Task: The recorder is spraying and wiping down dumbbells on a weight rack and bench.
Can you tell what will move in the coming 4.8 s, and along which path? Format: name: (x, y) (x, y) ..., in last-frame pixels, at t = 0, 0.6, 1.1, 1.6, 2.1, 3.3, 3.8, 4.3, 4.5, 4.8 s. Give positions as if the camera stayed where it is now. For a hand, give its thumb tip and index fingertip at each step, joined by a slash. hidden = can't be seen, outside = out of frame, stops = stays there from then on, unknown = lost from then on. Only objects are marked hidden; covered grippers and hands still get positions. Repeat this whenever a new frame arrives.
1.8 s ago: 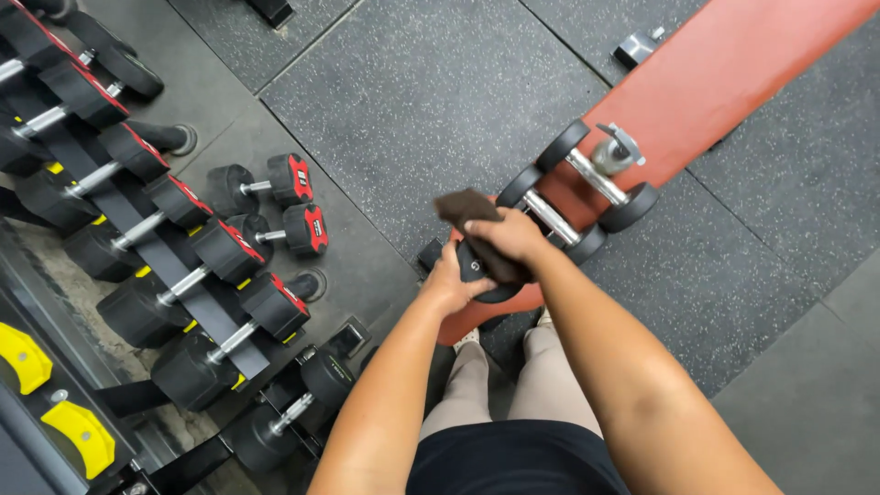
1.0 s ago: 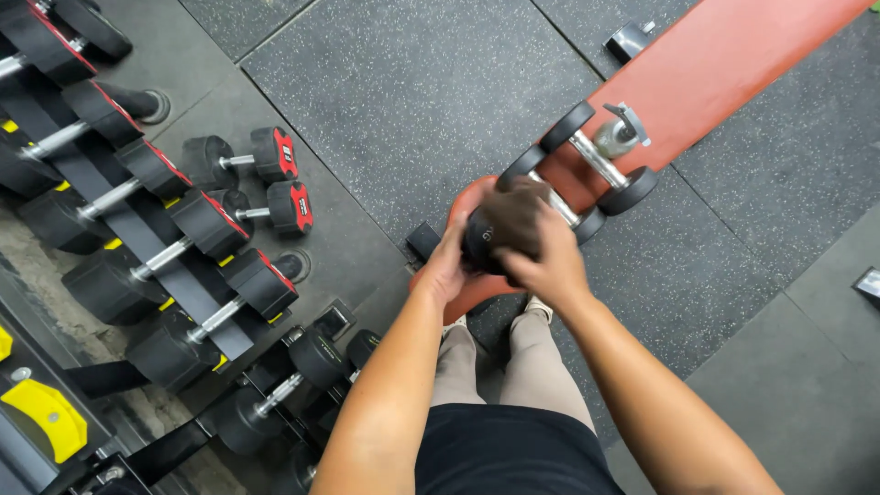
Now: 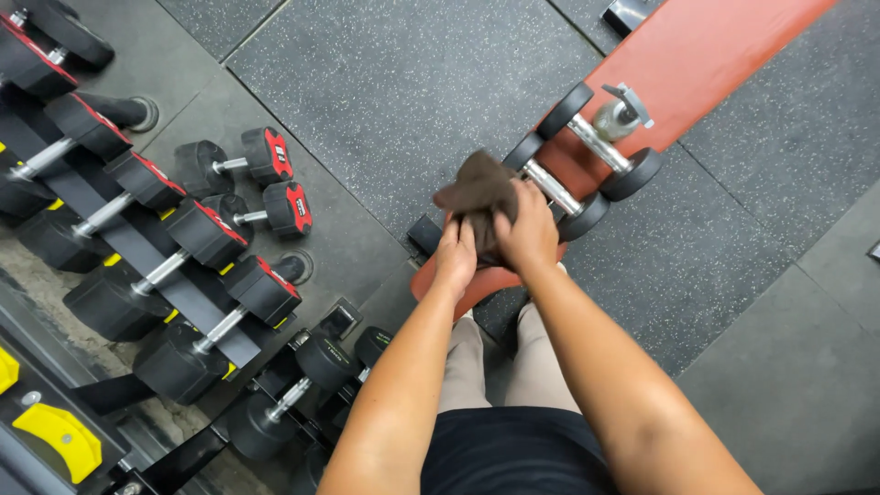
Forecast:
brown cloth: (478, 195) (573, 211) (559, 224) (612, 310) (638, 300) (613, 234) (643, 286) (651, 316) (663, 294) (657, 284)
black 7.5 kg dumbbell with green lettering: (488, 247) (526, 249) (578, 315) stops
left hand: (467, 219)/(463, 209) (506, 220)/(492, 209) (543, 225)/(534, 210) (658, 267)/(666, 243) (496, 373)/(536, 302) (474, 261)/(462, 272) (535, 335)/(517, 328) (569, 396)/(566, 382) (593, 405)/(587, 399) (618, 340)/(590, 322)
right hand: (498, 216)/(516, 177) (588, 208)/(579, 194) (584, 229)/(567, 210) (628, 260)/(595, 230) (726, 204)/(703, 197) (704, 160)/(723, 101) (745, 196)/(741, 154) (781, 177)/(767, 157) (762, 159)/(757, 144) (711, 197)/(710, 196)

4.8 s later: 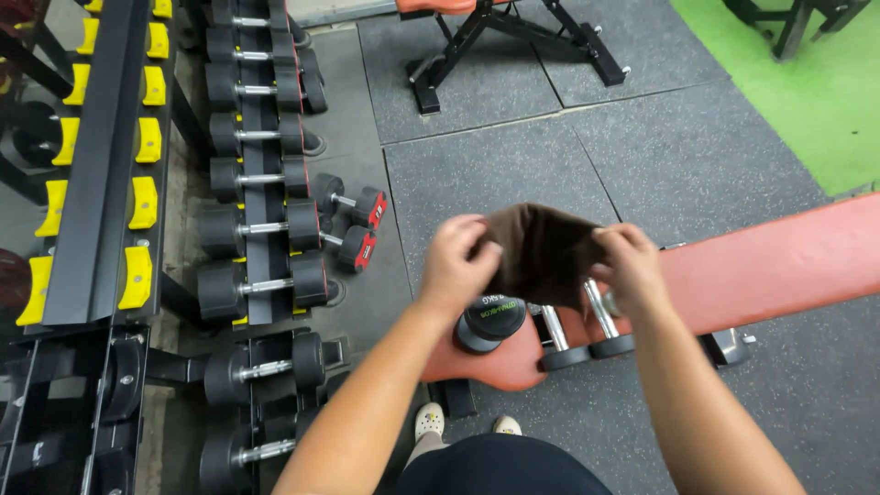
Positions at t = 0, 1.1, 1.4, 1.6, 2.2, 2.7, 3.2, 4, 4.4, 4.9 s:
brown cloth: (540, 254) (492, 277) (482, 260) (476, 255) (507, 249) (493, 230) (482, 233) (489, 264) (492, 298) (486, 277)
black 7.5 kg dumbbell with green lettering: (491, 320) hidden hidden hidden (485, 239) (472, 239) (473, 242) (465, 253) (467, 263) (456, 274)
left hand: (494, 247)/(485, 226) (464, 310)/(465, 293) (465, 260)/(446, 242) (455, 254)/(445, 254) (496, 274)/(476, 216) (483, 280)/(463, 220) (483, 278)/(461, 216) (470, 230)/(455, 224) (471, 231)/(462, 232) (467, 240)/(458, 251)
right hand: (599, 231)/(600, 235) (530, 313)/(523, 301) (489, 266)/(502, 226) (471, 286)/(469, 225) (520, 244)/(520, 240) (486, 230)/(495, 220) (488, 234)/(493, 223) (470, 281)/(504, 272) (495, 290)/(514, 293) (481, 267)/(489, 270)

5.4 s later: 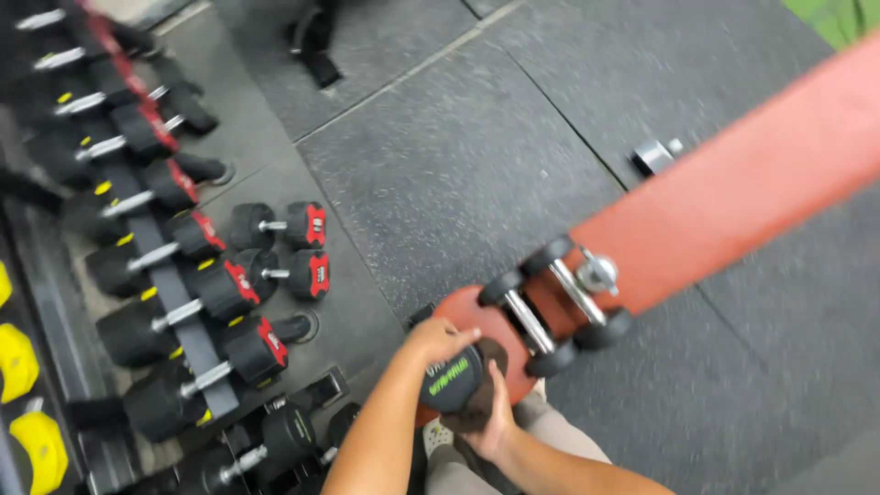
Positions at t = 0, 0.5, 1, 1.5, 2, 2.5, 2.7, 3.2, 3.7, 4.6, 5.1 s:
brown cloth: (483, 385) (492, 328) (510, 317) (525, 358) (467, 350) (459, 419) (512, 391) (457, 353) (494, 314) (472, 350) (480, 332)
black 7.5 kg dumbbell with green lettering: (454, 380) (479, 378) (492, 369) (479, 357) (455, 367) (458, 349) (462, 357) (461, 356) (456, 358) (454, 387) (465, 373)
left hand: (478, 334)/(456, 344) (442, 354)/(443, 374) (468, 346)/(448, 336) (488, 406)/(460, 322) (478, 406)/(457, 325) (485, 368)/(432, 312) (484, 369)/(433, 315) (462, 357)/(450, 320) (472, 361)/(433, 317) (466, 442)/(414, 364) (482, 424)/(426, 355)
right hand: (494, 362)/(453, 376) (488, 326)/(475, 341) (504, 316)/(497, 321) (515, 365)/(516, 353) (475, 362)/(484, 322) (467, 406)/(456, 397) (527, 385)/(515, 373) (454, 399)/(465, 361) (495, 322)/(494, 312) (471, 357)/(451, 362) (478, 339)/(460, 348)

